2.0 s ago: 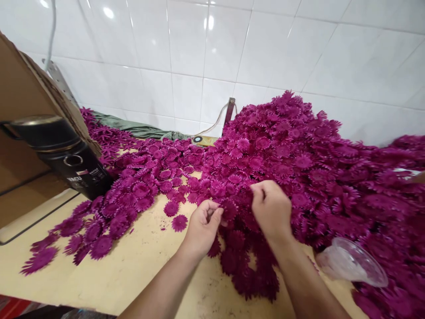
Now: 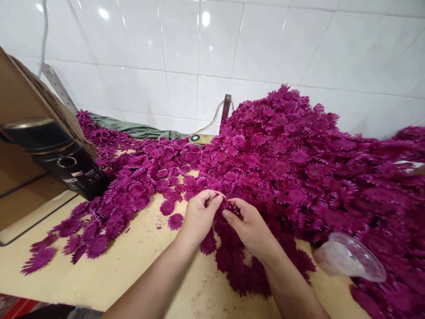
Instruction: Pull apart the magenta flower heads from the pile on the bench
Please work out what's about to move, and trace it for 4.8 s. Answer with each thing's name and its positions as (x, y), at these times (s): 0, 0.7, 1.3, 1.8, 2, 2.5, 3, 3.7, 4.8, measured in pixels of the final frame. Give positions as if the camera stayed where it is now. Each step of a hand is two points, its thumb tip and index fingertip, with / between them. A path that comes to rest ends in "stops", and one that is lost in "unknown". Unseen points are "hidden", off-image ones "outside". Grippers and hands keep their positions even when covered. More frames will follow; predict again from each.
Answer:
stack of magenta flower heads: (226, 206) (243, 208) (241, 222) (244, 208) (246, 210) (249, 223) (248, 206) (249, 216) (245, 213)
left hand: (223, 197)/(224, 201) (227, 203)/(231, 186) (221, 181)/(222, 188) (249, 211)/(251, 203) (247, 210)/(252, 207) (215, 182)/(216, 178) (240, 204)/(247, 201) (241, 209)/(245, 214) (238, 213)/(247, 210)
right hand: (224, 211)/(219, 206) (250, 200)/(256, 218) (237, 219)/(234, 221) (252, 200)/(254, 217) (253, 203)/(247, 214) (246, 223)/(241, 222) (254, 203)/(253, 215) (245, 221)/(243, 201) (250, 207)/(250, 222)

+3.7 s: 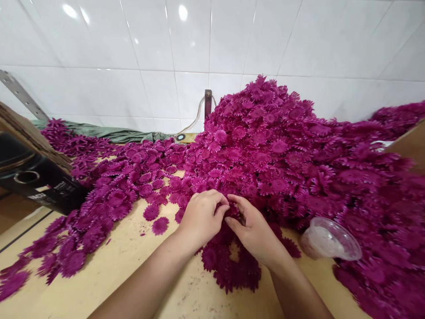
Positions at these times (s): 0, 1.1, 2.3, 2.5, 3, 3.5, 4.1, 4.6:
stack of magenta flower heads: (232, 211) (227, 209) (229, 206) (227, 206) (224, 209) stops
left hand: (224, 205)/(229, 210) (221, 210)/(230, 206) (229, 209)/(233, 206) (225, 206)/(227, 204) (225, 199)/(217, 211) (233, 208)/(226, 215) (229, 210)/(221, 217) (223, 208)/(224, 212)
right hand: (228, 217)/(226, 196) (231, 203)/(232, 217) (233, 206)/(231, 218) (234, 205)/(230, 211) (231, 206)/(231, 203) (227, 199)/(222, 205) (229, 199)/(226, 206) (255, 172)/(253, 167)

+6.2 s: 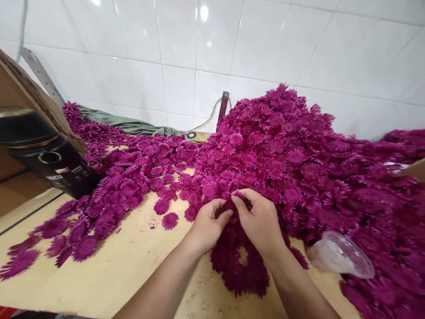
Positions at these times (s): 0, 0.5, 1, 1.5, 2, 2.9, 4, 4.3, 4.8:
stack of magenta flower heads: (230, 206) (231, 203) (224, 199) (232, 202) (224, 199) (227, 209) (230, 210) (228, 198) (235, 211)
left hand: (241, 210)/(235, 212) (237, 204)/(231, 213) (231, 194)/(217, 212) (242, 206)/(232, 214) (232, 197)/(224, 210) (233, 206)/(228, 215) (239, 208)/(234, 212) (231, 197)/(219, 216) (242, 209)/(234, 218)
right hand: (237, 196)/(232, 196) (238, 191)/(235, 193) (251, 185)/(254, 173) (239, 187)/(236, 192) (233, 195)/(229, 189) (275, 171)/(279, 172) (260, 178)/(268, 170) (236, 196)/(234, 189) (254, 180)/(249, 182)

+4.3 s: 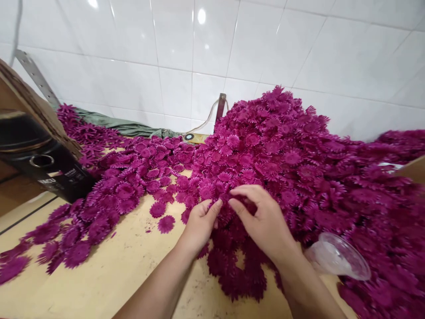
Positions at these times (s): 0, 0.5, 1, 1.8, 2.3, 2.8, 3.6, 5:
stack of magenta flower heads: (224, 200) (231, 214) (222, 207) (229, 208) (242, 214) (224, 209) (243, 208) (261, 231)
left hand: (227, 199)/(216, 219) (238, 212)/(230, 221) (223, 196)/(217, 215) (232, 210)/(228, 221) (234, 223)/(237, 220) (229, 208)/(231, 203) (244, 211)/(248, 215) (229, 167)/(227, 171)
right hand: (232, 198)/(230, 192) (250, 181)/(246, 184) (220, 213)/(217, 211) (269, 182)/(275, 171) (242, 202)/(238, 203) (228, 196)/(231, 216) (238, 221)/(232, 217) (255, 227)/(249, 226)

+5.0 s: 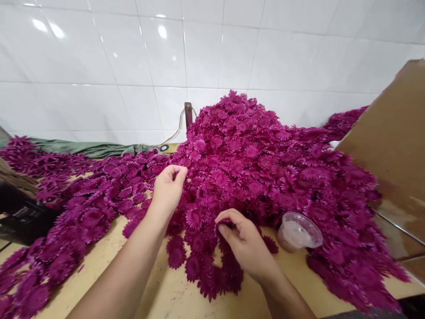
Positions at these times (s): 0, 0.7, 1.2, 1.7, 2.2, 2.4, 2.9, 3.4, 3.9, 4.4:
stack of magenta flower heads: (226, 225) (226, 207) (225, 239) (233, 212) (234, 210) (234, 209) (226, 214) (238, 228) (238, 218) (231, 216)
left hand: (192, 172)/(191, 176) (222, 203)/(225, 205) (189, 170)/(187, 173) (229, 213)/(234, 207) (224, 210)/(234, 200) (228, 216)/(237, 211) (217, 193)/(218, 197) (204, 177)/(207, 181) (223, 208)/(230, 203) (226, 206)/(228, 211)
right hand: (221, 223)/(216, 224) (225, 205)/(226, 217) (220, 235)/(219, 241) (232, 208)/(235, 220) (233, 210)/(226, 203) (234, 209)/(226, 203) (226, 217)/(221, 212) (231, 231)/(225, 233) (239, 216)/(237, 223) (233, 214)/(237, 228)

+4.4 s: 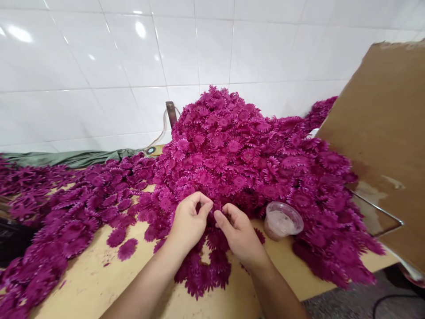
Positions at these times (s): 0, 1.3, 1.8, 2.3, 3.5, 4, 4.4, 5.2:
stack of magenta flower heads: (214, 214) (218, 214) (226, 213) (221, 217) (221, 213) (219, 213) (217, 243) (225, 217)
left hand: (209, 203)/(211, 209) (206, 201)/(210, 205) (196, 198)/(205, 192) (220, 215)/(221, 223) (226, 217)/(226, 207) (215, 204)/(218, 209) (174, 167)/(173, 169) (222, 220)/(227, 215)
right hand: (215, 211)/(220, 225) (216, 219)/(221, 231) (223, 212)/(221, 212) (223, 212)/(232, 227) (224, 205)/(230, 220) (219, 212)/(221, 224) (220, 239)/(221, 246) (220, 213)/(232, 226)

